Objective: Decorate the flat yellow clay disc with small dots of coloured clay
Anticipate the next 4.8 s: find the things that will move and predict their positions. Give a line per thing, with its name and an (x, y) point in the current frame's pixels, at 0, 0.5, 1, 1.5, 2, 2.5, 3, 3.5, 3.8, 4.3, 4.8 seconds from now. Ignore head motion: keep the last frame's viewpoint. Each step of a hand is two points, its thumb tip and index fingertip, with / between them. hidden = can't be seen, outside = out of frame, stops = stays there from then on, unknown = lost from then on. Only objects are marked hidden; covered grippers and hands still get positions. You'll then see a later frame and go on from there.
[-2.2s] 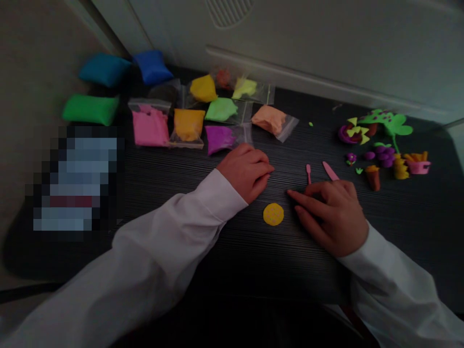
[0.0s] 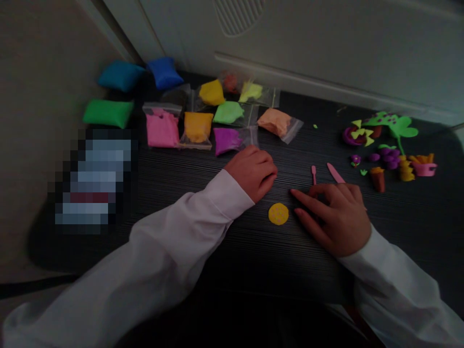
right hand: (301, 213)/(294, 191) (302, 212)/(297, 190) (304, 214)/(298, 192) (306, 215)/(300, 193) (307, 218)/(299, 198) (308, 219)/(299, 200) (316, 214)/(309, 194) (310, 216)/(301, 200) (313, 213)/(307, 193) (304, 204)/(303, 196) (304, 202)/(304, 196)

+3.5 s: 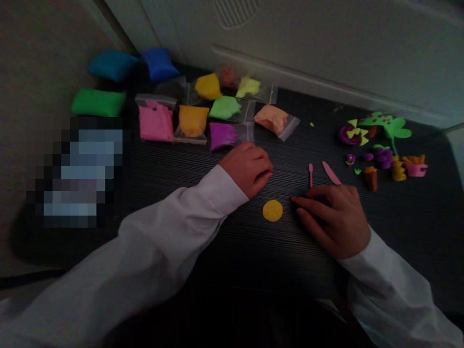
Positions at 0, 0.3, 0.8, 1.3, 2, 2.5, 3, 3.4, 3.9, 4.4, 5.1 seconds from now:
right hand: (303, 214)/(295, 198) (306, 211)/(301, 191) (298, 201)/(297, 194) (298, 200)/(298, 194) (306, 203)/(298, 190) (301, 217)/(295, 192) (299, 222)/(291, 196) (298, 224)/(292, 194) (303, 219)/(299, 190) (312, 206)/(310, 186) (324, 195)/(319, 180)

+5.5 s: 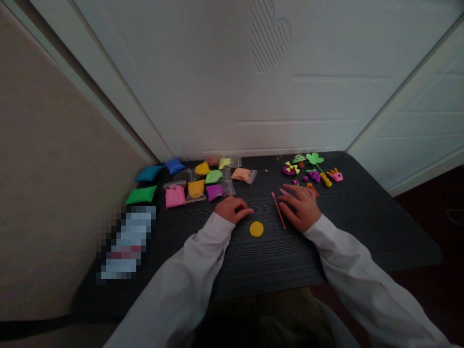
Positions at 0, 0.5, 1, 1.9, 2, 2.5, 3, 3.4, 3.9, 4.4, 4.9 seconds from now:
left hand: (253, 211)/(246, 210) (251, 209)/(252, 204) (252, 206)/(256, 200) (253, 208)/(256, 203) (254, 209)/(255, 202) (252, 208)/(257, 203) (256, 212)/(255, 204) (251, 207)/(245, 206) (252, 210)/(250, 209) (256, 210)/(245, 214) (248, 206)/(251, 204)
right hand: (283, 206)/(279, 199) (278, 217)/(271, 211) (273, 220)/(265, 212) (276, 228)/(267, 213) (276, 228)/(266, 213) (277, 224)/(268, 213) (277, 214)/(271, 208) (282, 208)/(278, 204) (278, 217)/(271, 209) (274, 227)/(266, 210) (272, 212)/(269, 210)

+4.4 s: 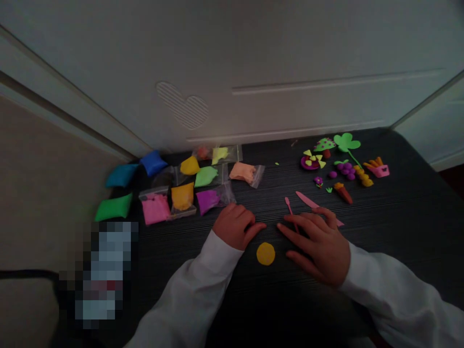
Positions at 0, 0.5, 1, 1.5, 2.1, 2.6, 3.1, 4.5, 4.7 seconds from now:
thin pink sculpting tool: (292, 213) (292, 213) (294, 221) (302, 221) (301, 222) (308, 213) (318, 223) (310, 240) (309, 240)
left hand: (265, 227)/(251, 228) (255, 222)/(258, 216) (254, 223)/(258, 217) (255, 224)/(258, 217) (258, 223)/(258, 218) (259, 225)/(259, 221) (258, 225)/(260, 221) (267, 241)/(275, 232) (268, 240)/(276, 233)
right hand: (291, 255)/(280, 229) (289, 235)/(284, 229) (300, 230)/(304, 228) (311, 231)/(308, 218) (305, 229)/(307, 227) (305, 221)/(306, 208) (301, 231)/(301, 226) (297, 249)/(289, 237) (297, 249)/(289, 238)

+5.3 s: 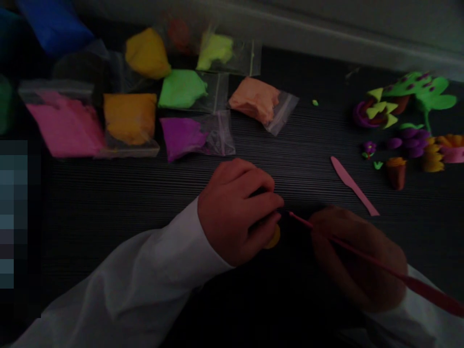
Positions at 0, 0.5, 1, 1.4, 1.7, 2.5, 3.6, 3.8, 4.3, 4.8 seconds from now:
thin pink sculpting tool: (361, 253) (377, 278) (373, 261) (370, 260) (373, 267) (373, 254) hidden hidden hidden (418, 267)
tiny pink clay ball: (290, 214) (297, 209) (298, 206) (299, 208) (302, 216) (309, 212) hidden hidden (312, 278) (294, 218)
left hand: (277, 215)/(283, 208) (275, 200)/(283, 197) (239, 169)/(244, 154) (154, 148)/(159, 125) (179, 250)/(186, 229) (241, 174)/(253, 156) (280, 265)/(289, 223) unknown
right hand: (316, 243)/(312, 230) (332, 254)/(324, 257) (329, 249)/(325, 240) (326, 248)/(326, 240) (329, 252)/(328, 248) (333, 246)/(331, 239) unknown

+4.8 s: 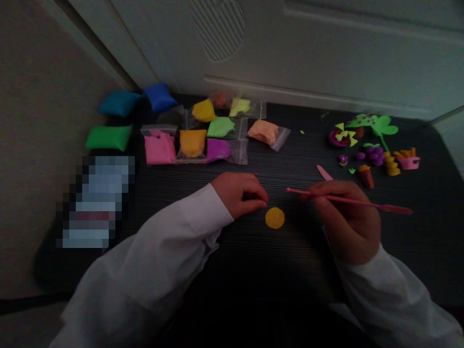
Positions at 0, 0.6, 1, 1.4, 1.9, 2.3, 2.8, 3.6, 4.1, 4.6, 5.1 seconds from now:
thin pink sculpting tool: (348, 201) (298, 216) (296, 218) (305, 217) (302, 208) (300, 192) (292, 199) (294, 199) (340, 190) (331, 200) (328, 202)
tiny pink clay ball: (289, 189) (261, 215) (260, 214) (264, 210) (264, 207) (269, 205) (265, 214) (265, 212) (296, 196) (302, 211) (299, 216)
left hand: (266, 204)/(267, 202) (269, 180)/(266, 182) (261, 162)/(261, 168) (264, 167)/(265, 172) (263, 167)/(263, 171) (265, 168)/(262, 173) (263, 168)/(262, 171) (262, 168)/(263, 171) (275, 187)/(274, 182) (288, 217)/(293, 196) (294, 236)/(306, 211)
right hand: (317, 202)/(313, 195) (280, 223)/(277, 217) (278, 222)/(275, 218) (284, 221)/(281, 214) (282, 211)/(281, 207) (286, 194)/(285, 191) (278, 206)/(277, 202) (280, 203)/(279, 199) (332, 189)/(332, 187) (335, 199)/(333, 202) (335, 202)/(331, 202)

